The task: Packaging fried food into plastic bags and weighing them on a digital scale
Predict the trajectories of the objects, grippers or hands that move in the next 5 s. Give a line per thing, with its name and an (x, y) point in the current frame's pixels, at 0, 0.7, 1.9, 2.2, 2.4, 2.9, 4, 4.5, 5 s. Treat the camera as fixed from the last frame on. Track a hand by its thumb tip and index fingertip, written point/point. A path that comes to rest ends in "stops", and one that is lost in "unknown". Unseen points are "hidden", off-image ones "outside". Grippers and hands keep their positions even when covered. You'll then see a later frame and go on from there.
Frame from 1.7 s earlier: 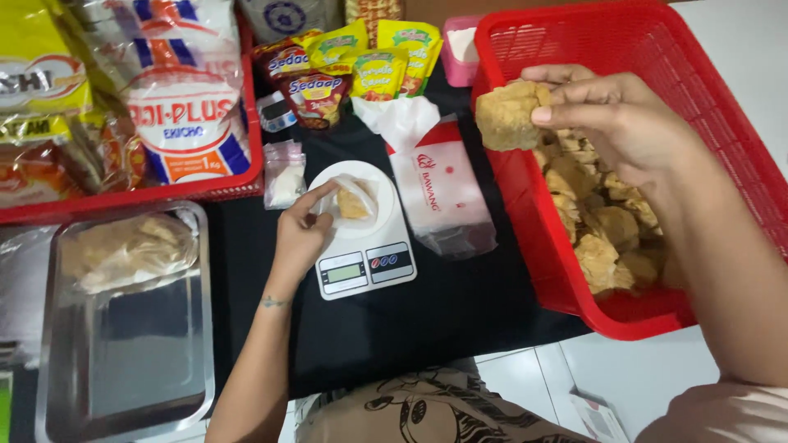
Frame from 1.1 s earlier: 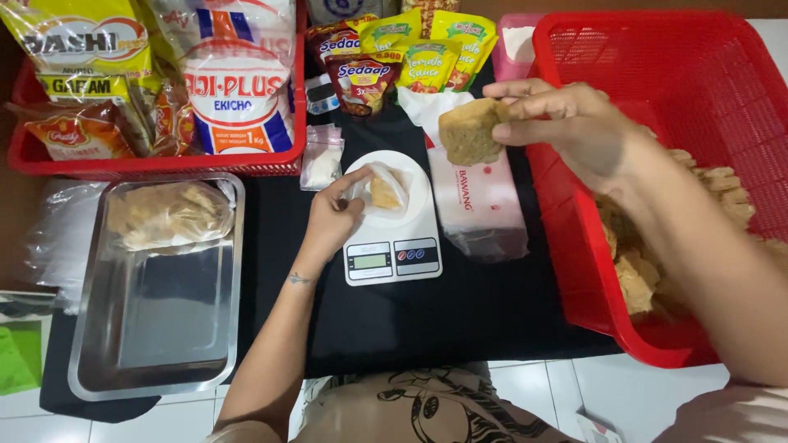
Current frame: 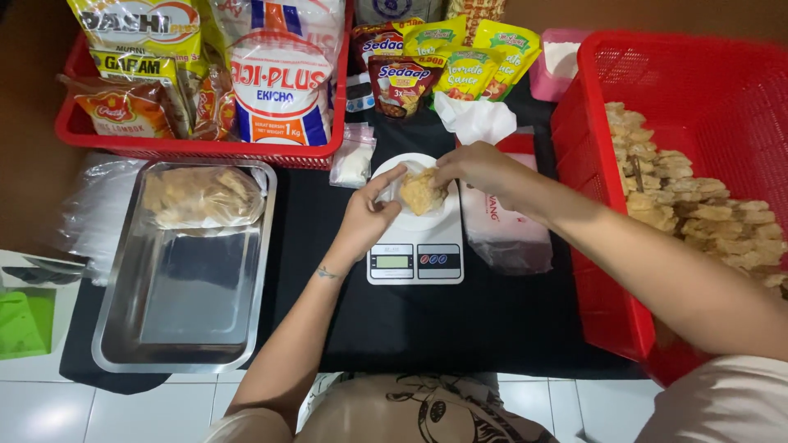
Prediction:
rough golden fried tofu piece: (421, 191) (415, 184) (406, 193) (404, 192) (409, 191) (408, 187) (417, 194) (416, 192) (416, 186)
left hand: (395, 210)/(407, 166) (406, 207)/(405, 164) (390, 192)/(403, 171) (379, 196)/(402, 174) (386, 195)/(403, 173) (384, 189)/(385, 165) (392, 195)/(394, 178) (388, 197)/(392, 183) (376, 177)/(385, 164)
right hand: (427, 181)/(436, 164) (416, 184)/(429, 167) (409, 189)/(410, 167) (410, 196)/(409, 172) (408, 197)/(407, 172) (414, 190)/(408, 172) (423, 194)/(424, 176) (423, 190)/(425, 173) (435, 184)/(421, 150)

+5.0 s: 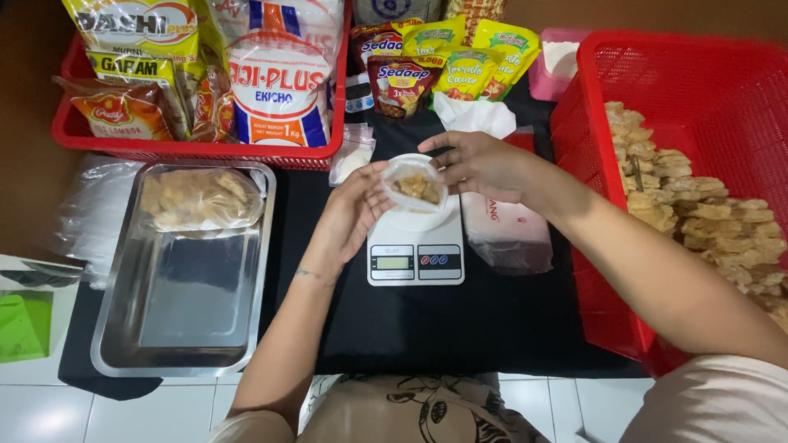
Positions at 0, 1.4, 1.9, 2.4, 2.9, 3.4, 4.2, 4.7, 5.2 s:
left hand: (377, 178)/(387, 165) (394, 202)/(406, 180) (390, 200)/(406, 184) (401, 209)/(417, 178) (398, 206)/(419, 182) (400, 192)/(408, 180) (373, 178)/(382, 197) stops
right hand: (437, 185)/(422, 151) (424, 191)/(420, 191) (422, 198)/(420, 191) (423, 191)/(428, 171) (496, 178)/(479, 156) outside outside outside outside

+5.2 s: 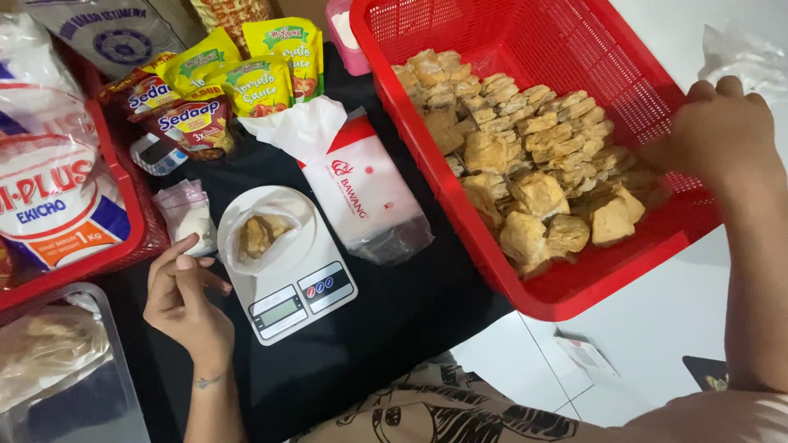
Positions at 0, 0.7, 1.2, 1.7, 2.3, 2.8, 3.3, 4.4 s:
flat pale fried tofu piece: hidden (531, 114) (396, 131) (286, 189) (261, 211) (258, 233) (255, 231) (264, 229)
left hand: (180, 257)/(212, 268) (173, 259)/(197, 265) (199, 252)/(179, 244) (227, 259)/(203, 254) (232, 252)/(225, 251) (221, 251)/(223, 252) (224, 249)/(226, 249) (242, 248)/(237, 241)
right hand: (640, 143)/(683, 138) (553, 119)/(551, 99) (422, 135)/(415, 114) (296, 187)/(306, 180) (273, 207)/(273, 191) (265, 226)/(270, 210) (270, 229)/(275, 214) (276, 211)/(270, 203)

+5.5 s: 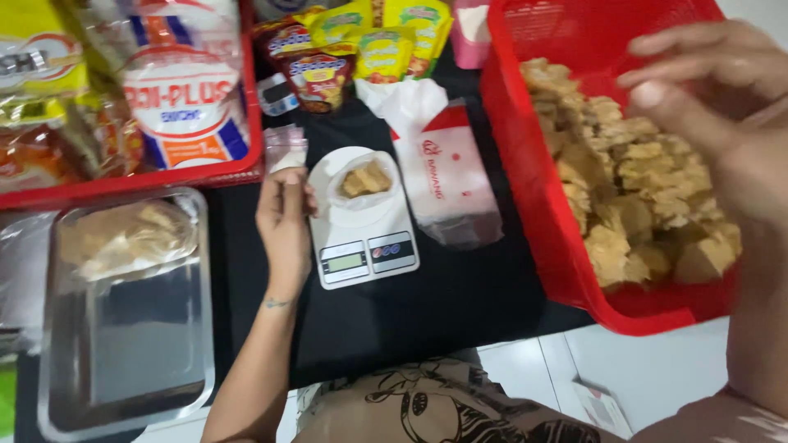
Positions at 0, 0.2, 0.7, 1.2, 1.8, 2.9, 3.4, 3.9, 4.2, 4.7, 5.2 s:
right hand: (633, 82)/(629, 71) (770, 67)/(767, 56) (750, 82)/(761, 78) (662, 142)/(692, 142) (670, 137)/(686, 145) (653, 155)/(696, 153) (657, 138)/(651, 119) (695, 251)/(674, 231) (703, 279)/(708, 264) (708, 261)/(689, 246) (690, 172)/(686, 174)

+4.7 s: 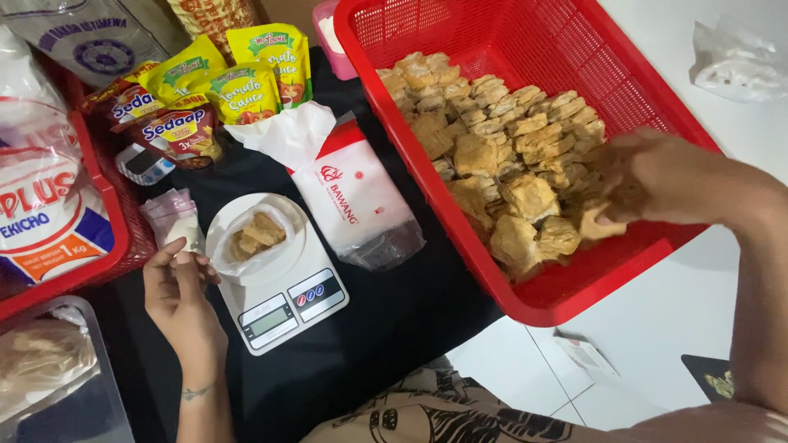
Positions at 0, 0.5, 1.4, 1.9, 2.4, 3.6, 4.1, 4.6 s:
oblong golden fried tofu piece: hidden (543, 149) (493, 112) (385, 120) (301, 158) (247, 236) (242, 239) (238, 234)
left hand: (182, 255)/(183, 245) (179, 256)/(181, 245) (203, 256)/(192, 251) (237, 268)/(237, 237) (236, 265)/(235, 229) (241, 268)/(222, 220) (239, 268)/(219, 223) (227, 252)/(210, 217)
right hand: (611, 219)/(593, 207) (564, 145)/(564, 146) (522, 113)/(521, 94) (413, 118)/(406, 100) (327, 152)/(319, 145) (258, 227)/(268, 216) (245, 240)/(255, 224) (245, 207)/(240, 204)

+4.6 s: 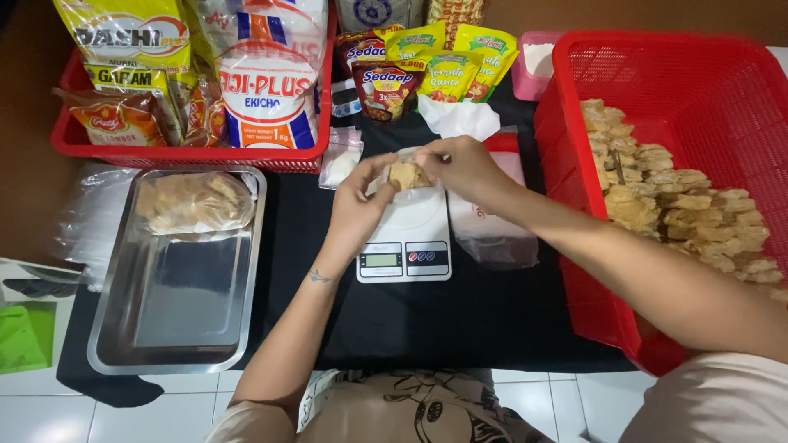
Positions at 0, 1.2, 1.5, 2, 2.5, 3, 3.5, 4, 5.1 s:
small clear plastic bag: (409, 185) (409, 181) (414, 172) (431, 178) (421, 174) (421, 176) (422, 173) (424, 172) (418, 175)
oblong golden fried tofu piece: (404, 176) (400, 171) (405, 165) (428, 170) (413, 167) (411, 170) (413, 169) (416, 168) (409, 171)
left hand: (392, 185)/(393, 153) (388, 171)/(379, 146) (384, 167)/(383, 156) (399, 170)/(421, 159) (384, 172)/(400, 156) (380, 179)/(396, 161) (386, 175)/(401, 156) (392, 171)/(404, 154) (384, 176)/(394, 157)
right hand: (421, 157)/(415, 154) (446, 164)/(434, 138) (448, 154)/(433, 131) (649, 77)/(647, 67) (661, 166)/(664, 165) (689, 148)/(696, 146) (638, 153)/(682, 174) (644, 152)/(678, 157) (647, 167)/(687, 181)

